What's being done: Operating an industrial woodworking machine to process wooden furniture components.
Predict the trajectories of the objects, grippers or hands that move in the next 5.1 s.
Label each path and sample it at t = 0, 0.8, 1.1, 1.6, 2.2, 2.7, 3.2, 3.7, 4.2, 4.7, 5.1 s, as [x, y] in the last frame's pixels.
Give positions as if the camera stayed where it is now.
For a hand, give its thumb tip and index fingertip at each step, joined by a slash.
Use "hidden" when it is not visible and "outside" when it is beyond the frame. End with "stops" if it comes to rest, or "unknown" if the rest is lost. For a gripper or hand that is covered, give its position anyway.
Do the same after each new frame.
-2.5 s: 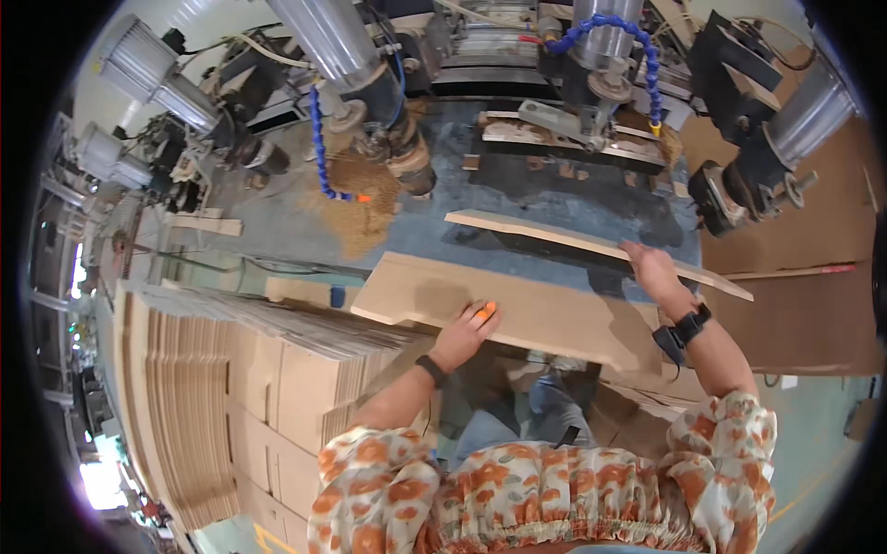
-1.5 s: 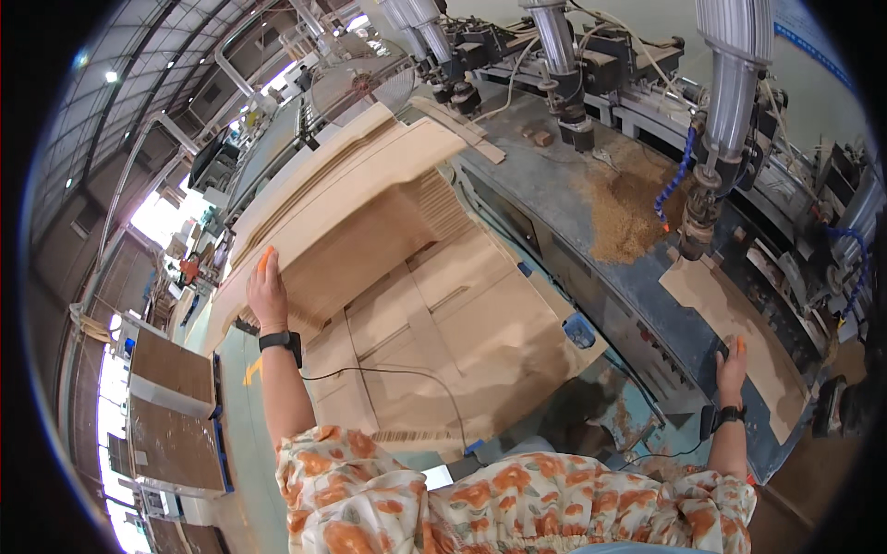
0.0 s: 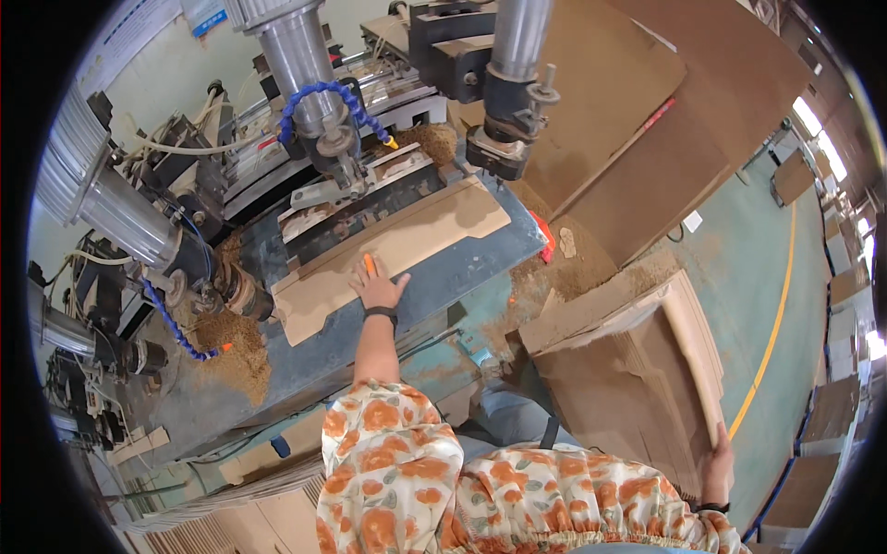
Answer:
notched MDF panel: [388, 252] [356, 394] [277, 484] hidden hidden hidden hidden hidden hidden hidden hidden
notched MDF panel: [700, 381] [426, 257] [388, 251] [383, 242] [386, 241] [386, 241] [394, 252] [391, 369] [277, 514] hidden hidden
notched MDF panel: hidden hidden hidden hidden hidden [659, 372] [692, 341] [487, 259] [388, 252] [384, 249] [380, 249]
left hand: [406, 278]/[374, 259] [369, 446]/[367, 428] outside/[295, 544] unknown
right hand: [711, 446]/[721, 423] [452, 259]/[437, 247] [410, 263]/[395, 245] [399, 270]/[385, 252] [702, 267]/[708, 257] [675, 387]/[696, 369] [707, 399]/[711, 377] [514, 261]/[496, 252] [405, 270]/[389, 250] [401, 285]/[383, 267] [584, 235]/[579, 217]

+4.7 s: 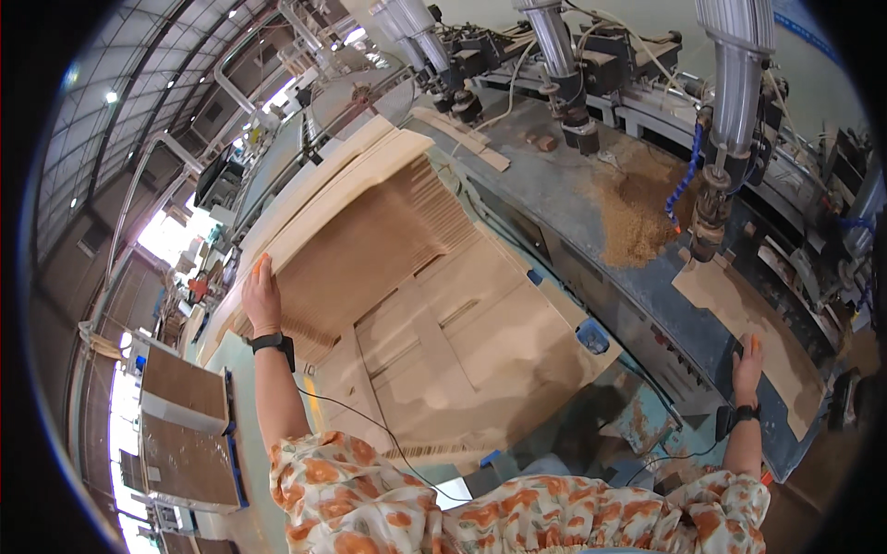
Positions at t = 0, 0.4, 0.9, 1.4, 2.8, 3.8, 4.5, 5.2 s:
notched MDF panel: [316, 211] [300, 200] [332, 195] stops
notched MDF panel: [755, 330] [754, 325] [754, 325] [757, 343] [484, 328] [519, 306] stops
notched MDF panel: hidden hidden outside outside [764, 339] [795, 361] [757, 357] [671, 356]
notched MDF panel: hidden hidden hidden hidden hidden outside outside [767, 364]
left hand: [268, 275]/[268, 259] [301, 246]/[281, 230] [589, 283]/[591, 252] [744, 368]/[751, 332] [401, 383]/[411, 360] [632, 371]/[640, 343] [721, 393]/[737, 349] [629, 350]/[647, 346]
right hand: [739, 359]/[749, 337] [789, 497]/[802, 485] outside outside [755, 356]/[764, 335] outside outside [769, 387]/[773, 371]

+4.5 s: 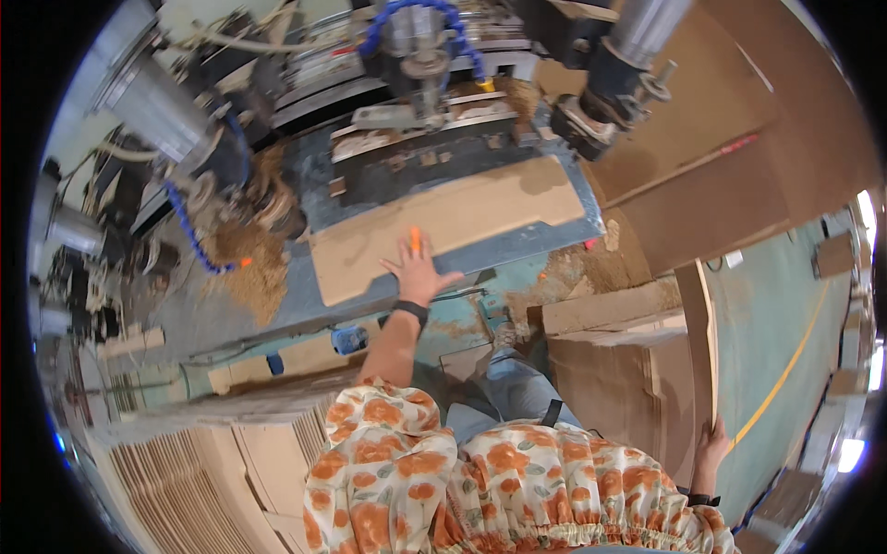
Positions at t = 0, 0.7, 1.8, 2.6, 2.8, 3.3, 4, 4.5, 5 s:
notched MDF panel: [443, 222] [345, 379] [262, 537] [272, 536] [229, 496] [229, 496] [229, 496] [229, 496] hidden
notched MDF panel: [701, 374] [462, 210] [417, 204] [417, 204] [417, 204] [417, 204] [422, 241] [384, 366] [278, 449]
notched MDF panel: hidden hidden hidden hidden hidden [666, 412] [676, 423] [530, 248] [410, 206]
left hand: [457, 275]/[424, 236] [326, 406]/[331, 385] outside outside outside [396, 327]/[384, 304] [426, 287]/[397, 251] [364, 370]/[370, 356] [256, 515]/[245, 491]
right hand: [707, 429]/[715, 412] [488, 219]/[474, 207] [246, 425]/[211, 417] [246, 450]/[216, 432] [254, 401]/[226, 373] [699, 415]/[714, 414] [666, 488]/[682, 466] [573, 258]/[556, 244] [428, 227]/[417, 205]

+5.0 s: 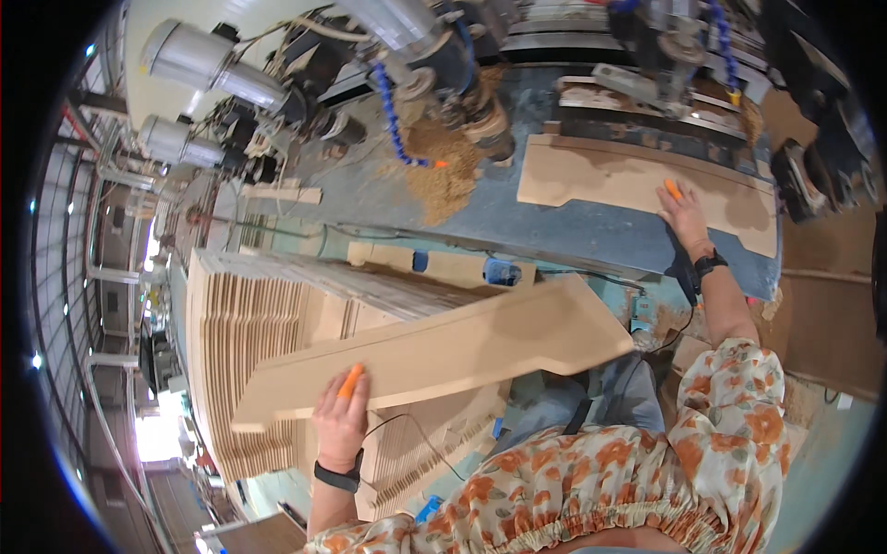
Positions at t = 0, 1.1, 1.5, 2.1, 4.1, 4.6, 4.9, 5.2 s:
notched MDF panel: [430, 357] [328, 360] [335, 311] hidden hidden hidden hidden hidden
notched MDF panel: [651, 187] [647, 170] [647, 170] [647, 217] [325, 345] [386, 264] stops
notched MDF panel: hidden hidden [710, 470] [770, 439] [633, 167] [648, 170] [641, 180] [614, 224]
notched MDF panel: hidden hidden hidden hidden hidden [704, 463] [734, 463] [748, 298]
left hand: [357, 403]/[363, 379] [349, 384]/[327, 371] [603, 233]/[596, 207] [615, 246]/[609, 212] [358, 363]/[342, 352] [644, 206]/[635, 171] [642, 224]/[626, 179] [596, 242]/[603, 229]
right hand: [660, 216]/[659, 190] [791, 457]/[799, 461] [692, 517]/[711, 524] [725, 509]/[741, 497] [774, 469]/[783, 469] [652, 512]/[685, 510] [702, 510]/[719, 500] [764, 344]/[767, 324]

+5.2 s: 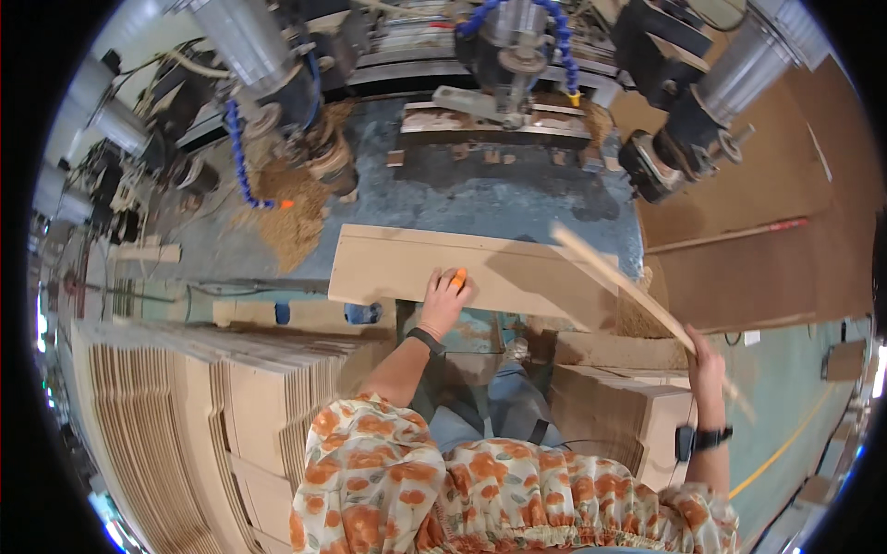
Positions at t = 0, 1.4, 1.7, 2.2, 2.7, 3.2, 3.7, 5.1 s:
notched MDF panel: [474, 273] [219, 442] [212, 426] [181, 376] [181, 376] [181, 376] [181, 376] hidden
notched MDF panel: [658, 312] [491, 187] [491, 187] [491, 187] [486, 209] [427, 316] [295, 386] [197, 416]
notched MDF panel: hidden hidden hidden [634, 448] [683, 418] [550, 227] [475, 191] [500, 186]
left hand: [457, 297]/[462, 280] [239, 494]/[214, 484] [235, 484]/[208, 477] [474, 254]/[468, 225] [491, 259]/[473, 213] [391, 326]/[404, 308] [254, 455]/[253, 438] [474, 252]/[467, 224]
right hand: [689, 351]/[688, 331] [571, 251]/[571, 231] [705, 374]/[714, 370] [615, 490]/[649, 479] [681, 466]/[692, 453] [574, 239]/[562, 227] [488, 215]/[482, 191] [635, 472]/[658, 471]

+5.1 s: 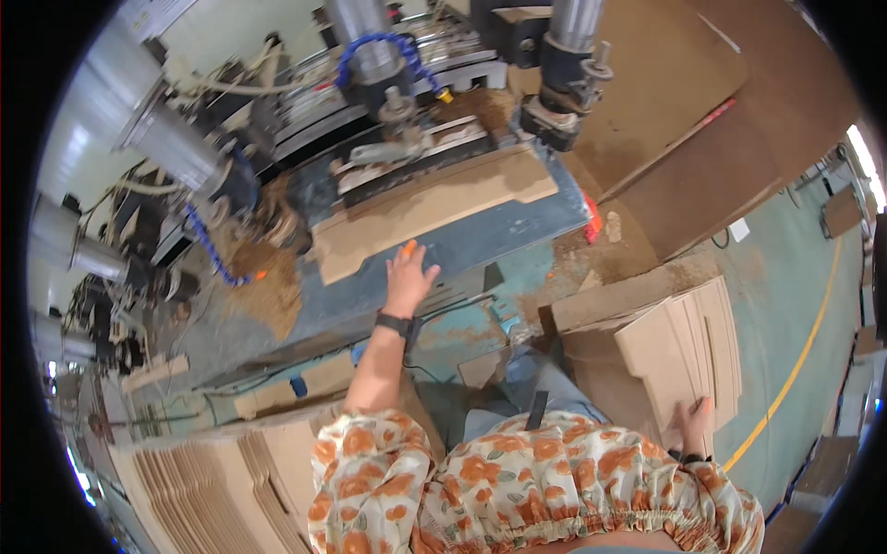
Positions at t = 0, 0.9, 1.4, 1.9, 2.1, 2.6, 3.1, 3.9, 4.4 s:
notched MDF panel: [432, 204] [420, 304] [323, 401] [259, 532] [250, 537] [249, 526] [240, 473] stops
notched MDF panel: [663, 381] [579, 226] [447, 209] [421, 206] [423, 204] [423, 204] [423, 204] [430, 281] [372, 385]
notched MDF panel: hidden hidden hidden hidden hidden hidden [659, 381] [585, 225] [444, 215]
left hand: [433, 272]/[417, 250] [398, 336]/[401, 321] [301, 483]/[298, 464] outside outside outside [429, 273]/[407, 251] [415, 302]/[417, 283] [346, 420]/[346, 398]
right hand: [676, 410]/[698, 399] [627, 245]/[618, 231] [465, 231]/[452, 211] [436, 223]/[419, 209] [448, 233]/[434, 218] [681, 274]/[690, 262] [656, 422]/[681, 394] [619, 236]/[611, 223] [461, 231]/[449, 212]

